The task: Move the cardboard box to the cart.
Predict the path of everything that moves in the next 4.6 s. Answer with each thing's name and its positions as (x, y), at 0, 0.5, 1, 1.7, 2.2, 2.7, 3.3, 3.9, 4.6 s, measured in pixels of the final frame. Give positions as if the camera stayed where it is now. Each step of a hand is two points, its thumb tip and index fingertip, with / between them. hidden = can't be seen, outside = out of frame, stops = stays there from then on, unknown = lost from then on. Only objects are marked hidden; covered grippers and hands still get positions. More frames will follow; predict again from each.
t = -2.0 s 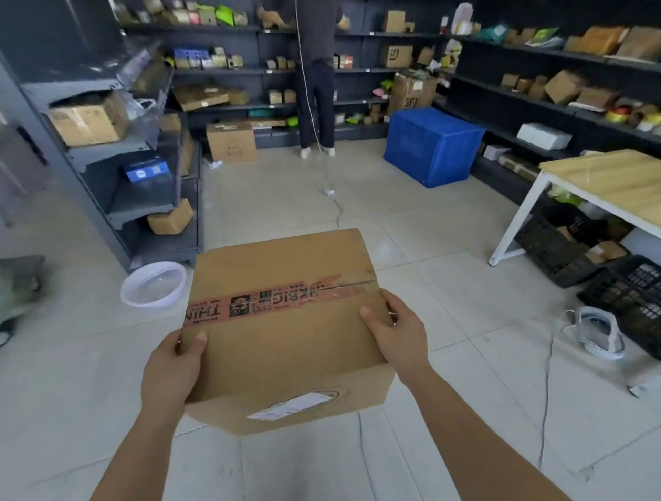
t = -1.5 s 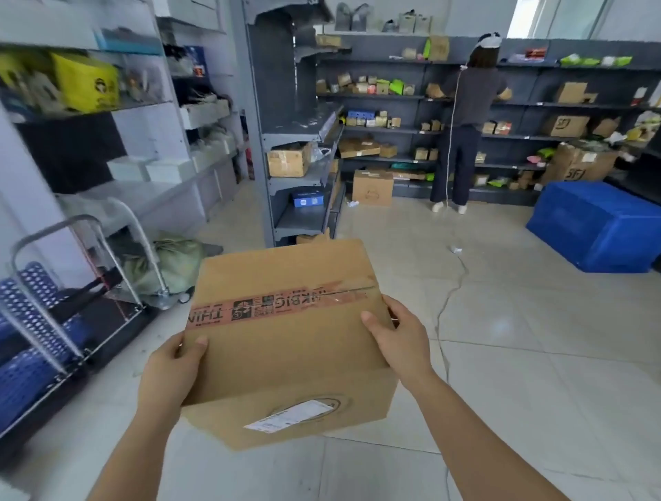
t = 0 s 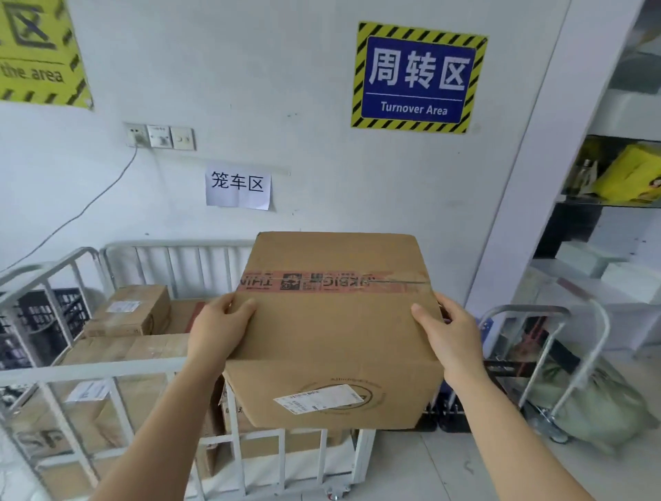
cardboard box with red printed tape: (336, 325) (254, 280) (217, 264) (202, 261) (202, 284) (208, 301) (206, 298) (203, 287) (203, 287)
left hand: (253, 298)/(238, 292) (169, 246)/(167, 245) (150, 234)/(147, 235) (155, 242)/(149, 239) (160, 265)/(155, 263) (167, 287)/(160, 284) (167, 289)/(160, 278) (126, 269)/(125, 263) outside
right hand: (415, 301)/(422, 290) (295, 247)/(302, 240) (245, 231)/(255, 226) (220, 237)/(236, 230) (216, 266)/(233, 260) (223, 288)/(239, 282) (213, 288)/(229, 279) (177, 268)/(184, 260) (46, 260)/(51, 251)

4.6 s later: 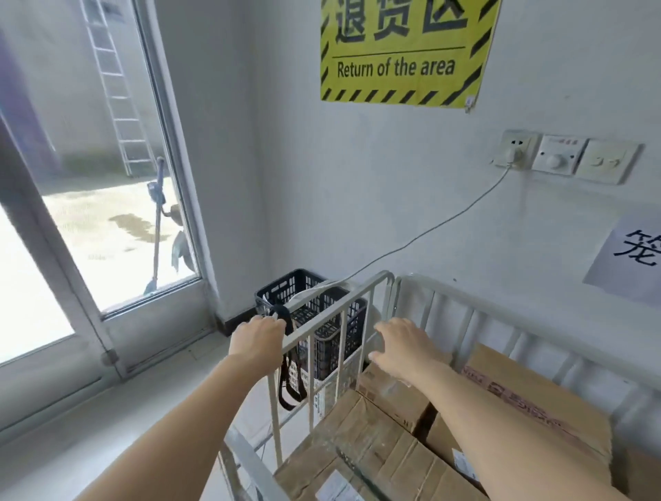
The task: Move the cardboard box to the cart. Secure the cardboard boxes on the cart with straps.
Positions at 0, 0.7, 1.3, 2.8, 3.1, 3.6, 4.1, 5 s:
black strap with metal hooks: (289, 356) (289, 356) (289, 339) (315, 231) (320, 197) (327, 199) (296, 246) (301, 265)
black strap with metal hooks: (287, 372) (287, 372) (276, 350) (258, 253) (250, 254) (221, 234) (267, 240) (270, 250)
left hand: (275, 339)/(280, 332) (220, 326)/(221, 323) (261, 319)/(261, 322) (253, 211)/(252, 214) (250, 216)/(247, 222) (221, 197)/(221, 202) (262, 225)/(274, 207) (273, 226)/(273, 220)
right hand: (368, 348)/(375, 326) (282, 325)/(293, 317) (277, 315)/(288, 316) (298, 203)/(293, 202) (301, 168)/(293, 167) (308, 170)/(301, 170) (263, 220)/(269, 211) (271, 228)/(276, 228)

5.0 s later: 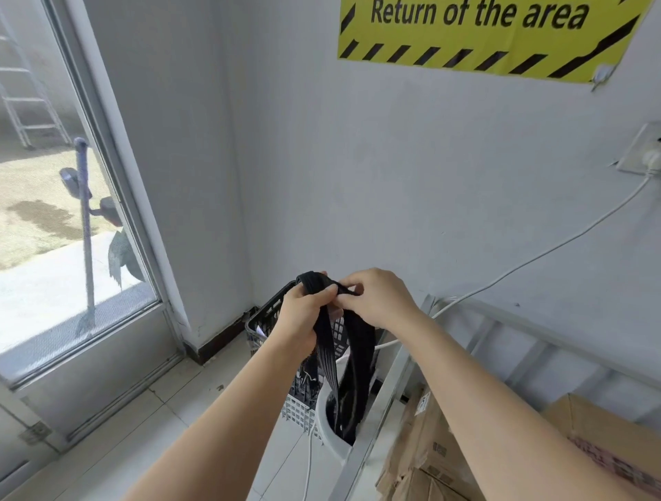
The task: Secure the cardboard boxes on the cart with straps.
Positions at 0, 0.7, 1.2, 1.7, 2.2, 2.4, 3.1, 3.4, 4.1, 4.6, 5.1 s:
black strap with metal hooks: (356, 325) (376, 319) (394, 267) (396, 281) (395, 299) (389, 300) (465, 276) (650, 368) outside outside outside
black strap with metal hooks: (321, 320) (307, 344) (300, 352) (326, 403) (331, 415) (334, 415) (340, 432) stops
left hand: (335, 288)/(335, 277) (317, 291)/(315, 304) (294, 315)/(297, 308) (315, 381)/(313, 376) (323, 396)/(328, 380) (333, 382)/(332, 371) (395, 221)/(427, 250) (524, 265)/(566, 292) outside outside outside
right hand: (335, 293)/(336, 286) (362, 304)/(364, 304) (397, 243)/(400, 220) (404, 261)/(406, 237) (401, 278)/(402, 256) (396, 278)/(398, 256) (466, 248)/(478, 207) outside outside outside outside

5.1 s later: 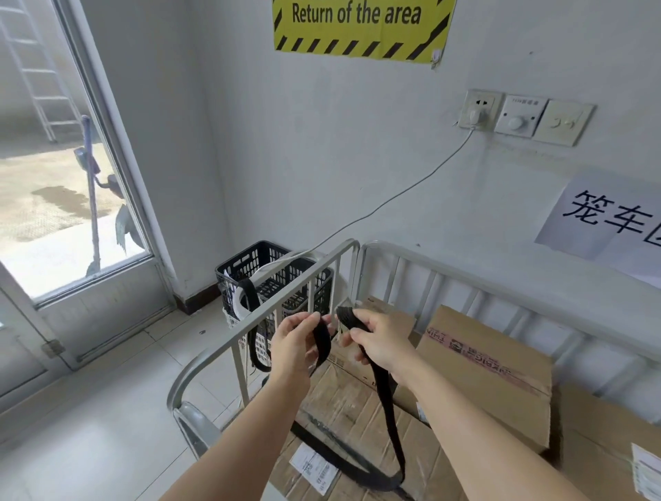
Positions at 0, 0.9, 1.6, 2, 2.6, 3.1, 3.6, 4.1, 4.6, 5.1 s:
black strap with metal hooks: (364, 377) (337, 358) (298, 384) (284, 394) (277, 394) (305, 380) (395, 419) (545, 481) outside outside
left hand: (319, 320)/(314, 318) (325, 324)/(327, 332) (265, 338)/(265, 341) (271, 362)/(286, 368) (269, 385)/(271, 379) (289, 361)/(294, 367) (390, 399)/(394, 408) (496, 454)/(502, 475) outside outside
right hand: (353, 330)/(337, 317) (348, 309)/(347, 318) (297, 339)/(296, 347) (279, 357)/(272, 364) (262, 362)/(257, 367) (299, 363)/(298, 377) (412, 409)/(418, 432) (584, 494)/outside outside outside

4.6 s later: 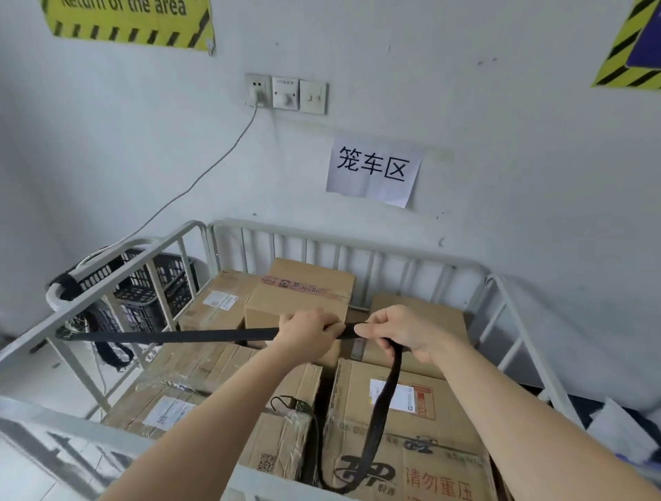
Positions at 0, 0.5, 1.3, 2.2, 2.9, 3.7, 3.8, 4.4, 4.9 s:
black strap with metal hooks: (346, 332) (480, 324) (518, 302) (540, 369) (522, 422) (522, 428) (522, 430) (523, 427) (527, 446)
left hand: (342, 320)/(340, 330) (473, 320)/(448, 337) (494, 302)/(479, 317) (533, 371)/(532, 380) (507, 423)/(503, 431) (513, 424)/(507, 430) (513, 424)/(508, 431) (511, 423)/(510, 432) (514, 439)/(512, 447)
right hand: (352, 333)/(368, 338) (520, 324)/(509, 319) outside outside outside outside/(654, 401) outside/(659, 405) outside (648, 401)/(651, 412)

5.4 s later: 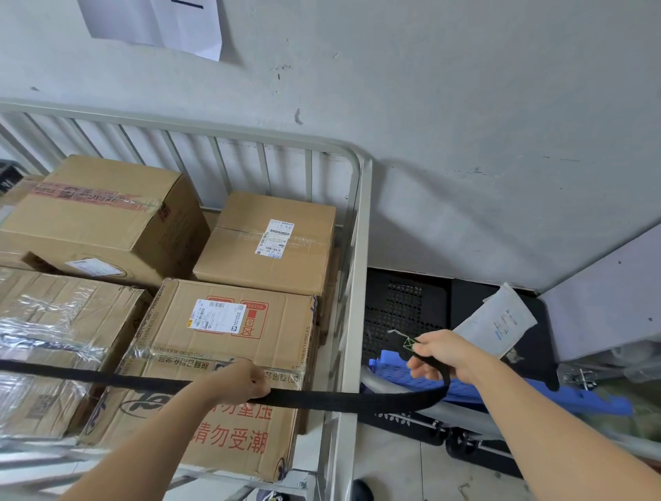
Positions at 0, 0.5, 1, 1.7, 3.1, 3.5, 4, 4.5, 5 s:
black strap with metal hooks: (274, 398) (271, 397) (297, 395) (264, 386) (89, 327) (70, 318) (134, 145) (162, 148) (170, 146)
left hand: (270, 387)/(259, 399) (300, 365)/(302, 367) (337, 350)/(337, 356) (255, 280)/(259, 290) (140, 202)/(138, 209) (136, 174)/(135, 181) (141, 150)/(142, 156) (164, 151)/(152, 151) (170, 147)/(160, 145)
right hand: (419, 349)/(412, 356) (389, 352)/(384, 352) (383, 349)/(377, 351) (347, 291)/(345, 298) (144, 203)/(141, 221) (146, 182)/(134, 192) (143, 154)/(130, 158) (165, 157)/(158, 156) (176, 151)/(168, 148)

